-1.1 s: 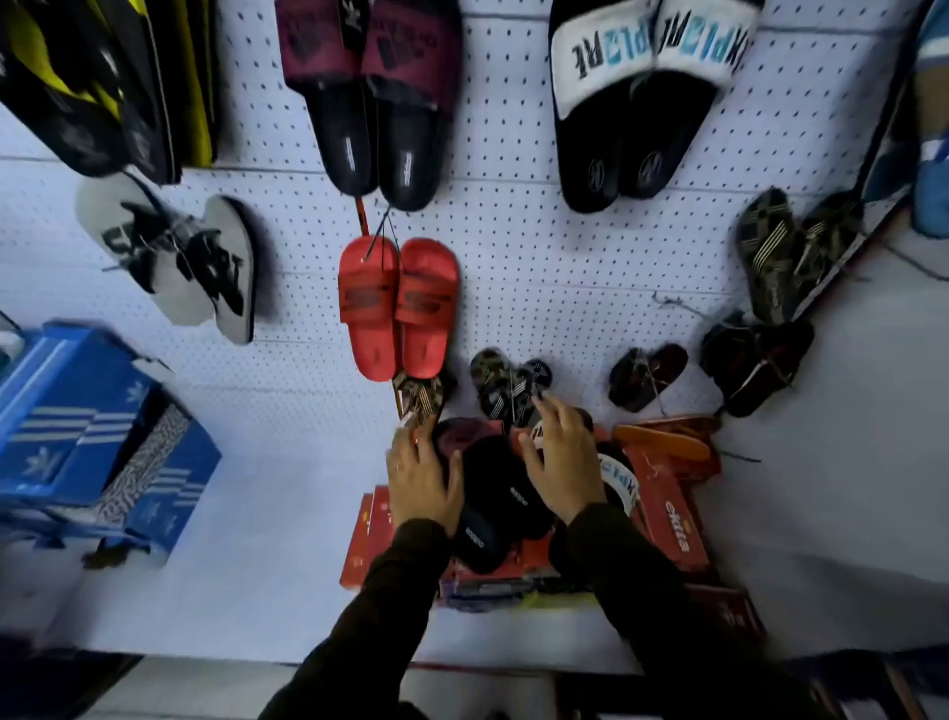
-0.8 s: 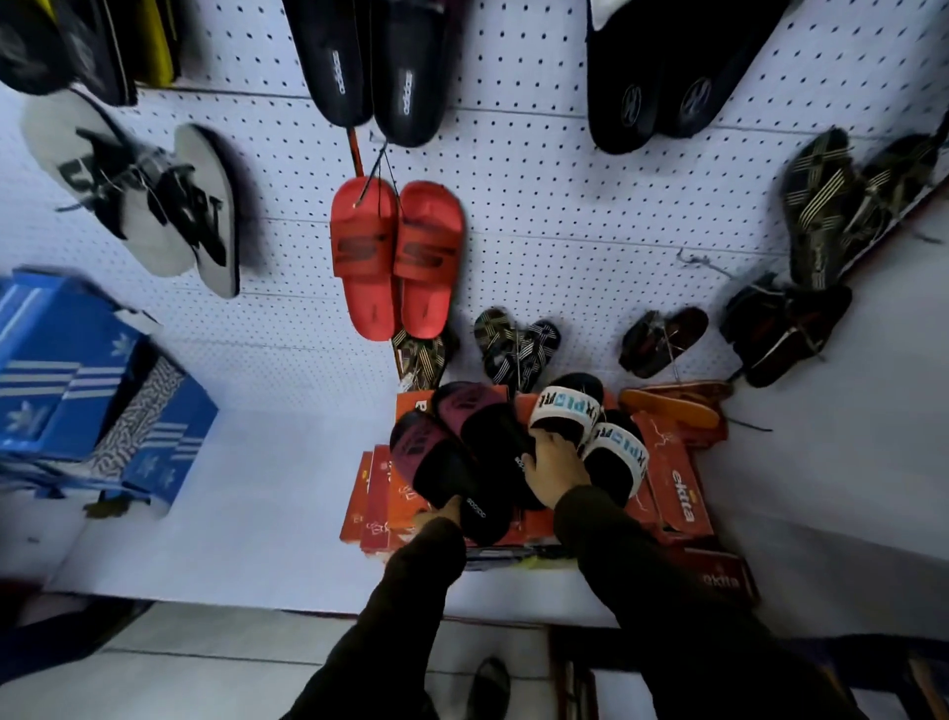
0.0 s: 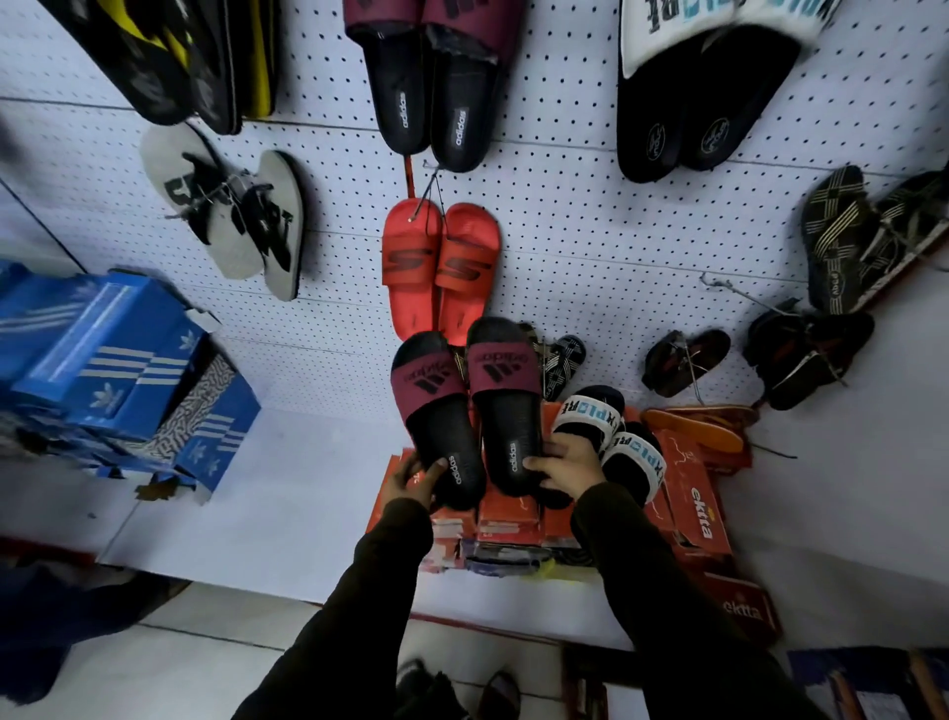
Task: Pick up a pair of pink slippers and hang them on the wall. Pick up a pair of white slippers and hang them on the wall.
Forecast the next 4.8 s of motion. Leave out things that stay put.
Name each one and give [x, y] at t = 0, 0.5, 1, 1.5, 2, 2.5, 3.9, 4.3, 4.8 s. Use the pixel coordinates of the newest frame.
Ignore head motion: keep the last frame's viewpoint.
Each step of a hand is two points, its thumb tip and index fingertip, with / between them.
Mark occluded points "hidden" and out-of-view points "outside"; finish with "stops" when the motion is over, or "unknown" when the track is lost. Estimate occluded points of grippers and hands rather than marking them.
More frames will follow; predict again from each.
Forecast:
pair of pink and black Adidas slippers: [474, 413] [458, 222] outside [405, 54] stops
pair of white and black Explore slippers: [608, 447] [608, 447] [608, 447] [608, 447] [608, 447] [602, 456] [657, 288] [765, 100] outside
left hand: [447, 464]/[427, 454] [408, 303]/[382, 280] [324, 53]/[283, 27] [358, 131]/[333, 116] [419, 257]/[398, 243] [535, 446]/[524, 425] [578, 363]/[560, 345] [628, 228]/[611, 204] [671, 101]/[644, 91]
right hand: [524, 465]/[532, 443] [517, 311]/[535, 279] [490, 94]/[517, 57] [466, 163]/[491, 145] [504, 277]/[514, 261] [603, 483]/[622, 470] [673, 373]/[687, 350] [769, 230]/[795, 195] [855, 85]/[886, 37]

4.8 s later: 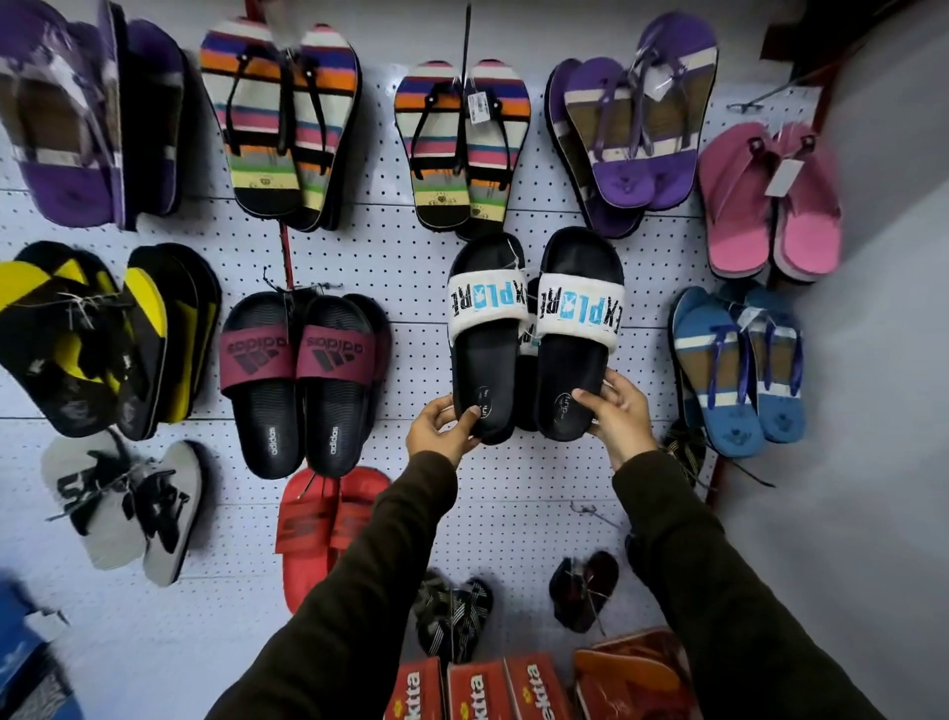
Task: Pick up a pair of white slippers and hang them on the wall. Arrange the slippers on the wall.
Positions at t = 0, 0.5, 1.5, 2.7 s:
pair of white and black Explore slippers: [534, 334] [542, 344] [525, 361] [491, 360]
left hand: [474, 409]/[461, 401] [486, 415]/[472, 405] [515, 397]/[502, 350] [260, 391]/[261, 355]
right hand: [576, 397]/[586, 370] [580, 407]/[588, 385] [542, 389]/[561, 346] [301, 412]/[307, 364]

